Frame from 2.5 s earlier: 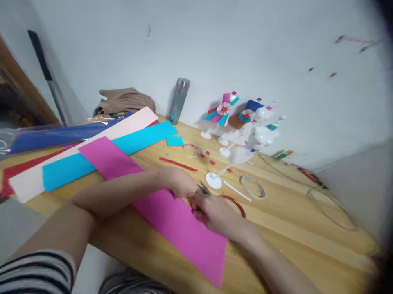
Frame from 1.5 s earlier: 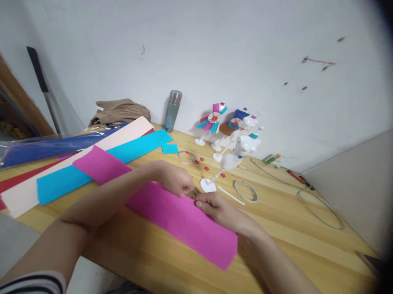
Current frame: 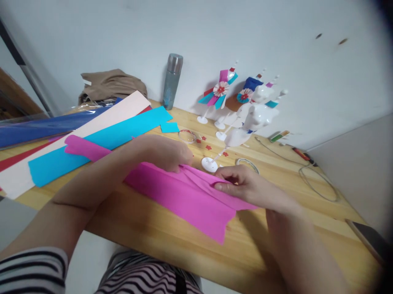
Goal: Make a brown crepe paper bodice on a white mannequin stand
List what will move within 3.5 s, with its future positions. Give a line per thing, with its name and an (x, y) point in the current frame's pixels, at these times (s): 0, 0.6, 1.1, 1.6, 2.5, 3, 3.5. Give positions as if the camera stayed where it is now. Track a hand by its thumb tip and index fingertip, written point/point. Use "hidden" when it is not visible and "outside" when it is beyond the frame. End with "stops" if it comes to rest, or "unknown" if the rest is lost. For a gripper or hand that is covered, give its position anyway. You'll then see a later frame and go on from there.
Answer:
magenta crepe paper sheet: (169, 189) (169, 188) (168, 181) (165, 194) (170, 193) (172, 195) (168, 199)
left hand: (174, 166)/(172, 173) (179, 156)/(176, 166) (177, 149)/(175, 157) (177, 182)/(179, 180) unknown
right hand: (209, 184)/(224, 192) (219, 173)/(235, 187) (233, 172)/(246, 186) (218, 190)/(225, 196) (236, 181)/(231, 186) (224, 187)/(219, 189) unknown

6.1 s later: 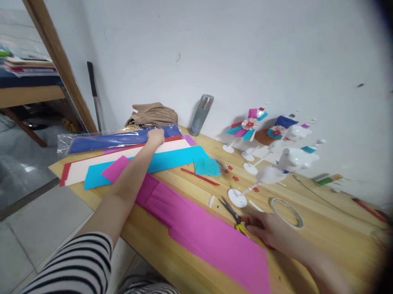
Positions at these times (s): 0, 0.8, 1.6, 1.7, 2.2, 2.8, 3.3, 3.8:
brown crepe paper sheet: hidden hidden hidden hidden hidden (180, 146) (180, 139) (180, 131)
dark blue folded crepe paper: (156, 140) (142, 149) (135, 156) (135, 156) (135, 156) (135, 156) (135, 156) (149, 158)
pale pink crepe paper sheet: (120, 156) (160, 141) (176, 138) (178, 138) (181, 144) (181, 150) (182, 150) (174, 141)
red crepe paper sheet: (117, 150) (114, 163) (101, 172) (101, 172) (101, 172) (101, 172) (101, 172) (90, 175)
light purple crepe paper sheet: (117, 149) (117, 149) (117, 149) (117, 149) (139, 147) (138, 150) (135, 149) (118, 149)
left hand: (166, 141)/(162, 136) (190, 153)/(187, 149) (170, 147)/(168, 139) (171, 146)/(169, 141) (176, 151)/(173, 145) (175, 149)/(172, 144) (176, 149)/(174, 144) (173, 132)/(173, 132)
right hand: (249, 225)/(256, 231) (248, 225)/(255, 230) (249, 224)/(257, 232) (249, 224)/(256, 231) (250, 225)/(250, 229) (247, 220)/(249, 226) (172, 179)/(171, 163) (168, 179)/(170, 164)

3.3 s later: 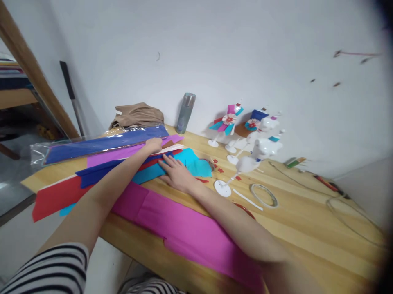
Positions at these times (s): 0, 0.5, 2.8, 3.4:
magenta crepe paper sheet: (175, 224) (175, 224) (112, 176) (77, 178)
brown crepe paper sheet: (166, 138) (165, 130) hidden (137, 193)
dark blue folded crepe paper: (111, 170) (135, 161) (130, 156) (130, 156)
pale pink crepe paper sheet: (169, 149) (159, 141) (156, 143) (156, 143)
red crepe paper sheet: (71, 192) (70, 186) (57, 205) (57, 205)
long turquoise crepe paper sheet: (147, 174) (147, 174) (96, 197) (117, 187)
light purple crepe paper sheet: (120, 154) (100, 155) (122, 157) (122, 157)
left hand: (163, 149)/(161, 144) (158, 132)/(158, 132) unknown
right hand: (161, 179)/(158, 163) (157, 179)/(157, 164) (140, 159)/(136, 155) (217, 199)/(211, 199)

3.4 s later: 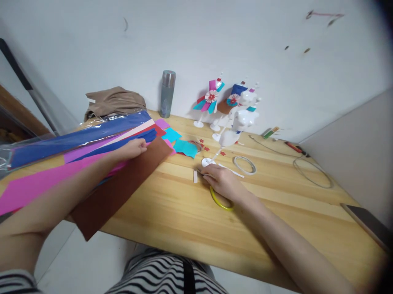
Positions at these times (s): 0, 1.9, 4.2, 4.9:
brown crepe paper sheet: (126, 184) (155, 119) (195, 177) (182, 180)
small turquoise crepe paper piece: (186, 149) (173, 151) (247, 175) (247, 175)
left hand: (146, 150)/(144, 150) (156, 96)/(151, 97) (195, 177)/(208, 180) (186, 177)/(187, 180)
right hand: (204, 175)/(199, 176) (181, 154)/(173, 154) (229, 184)/(230, 180) (224, 182)/(223, 177)

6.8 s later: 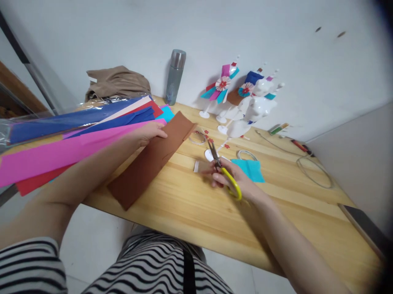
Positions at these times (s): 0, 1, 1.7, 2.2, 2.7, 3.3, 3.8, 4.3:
yellow-handled scissors: (222, 169) (219, 167) (216, 152) (214, 153) (222, 154) (216, 149) (213, 156) hidden
brown crepe paper sheet: (154, 161) (158, 168) (163, 165) (165, 164) (165, 162) (165, 164) stops
left hand: (171, 139)/(174, 136) (177, 148)/(186, 140) (185, 143)/(195, 136) (188, 143)/(195, 137) (188, 139)/(187, 137) (189, 142)/(189, 142) stops
right hand: (209, 173)/(210, 170) (205, 171)/(208, 169) (200, 161)/(206, 163) (201, 164)/(207, 164) (214, 169)/(219, 169) (207, 162)/(214, 164) (204, 168)/(212, 166) unknown

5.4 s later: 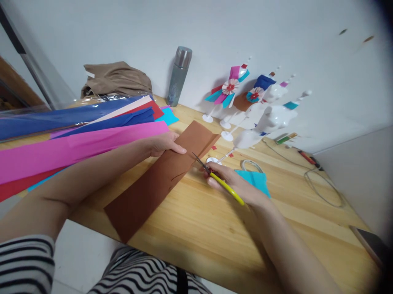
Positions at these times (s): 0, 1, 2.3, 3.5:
brown crepe paper sheet: (162, 177) (161, 179) (160, 180) (157, 188)
left hand: (189, 155)/(193, 151) (187, 157)/(192, 154) (189, 158)/(194, 155) (192, 166)/(202, 159)

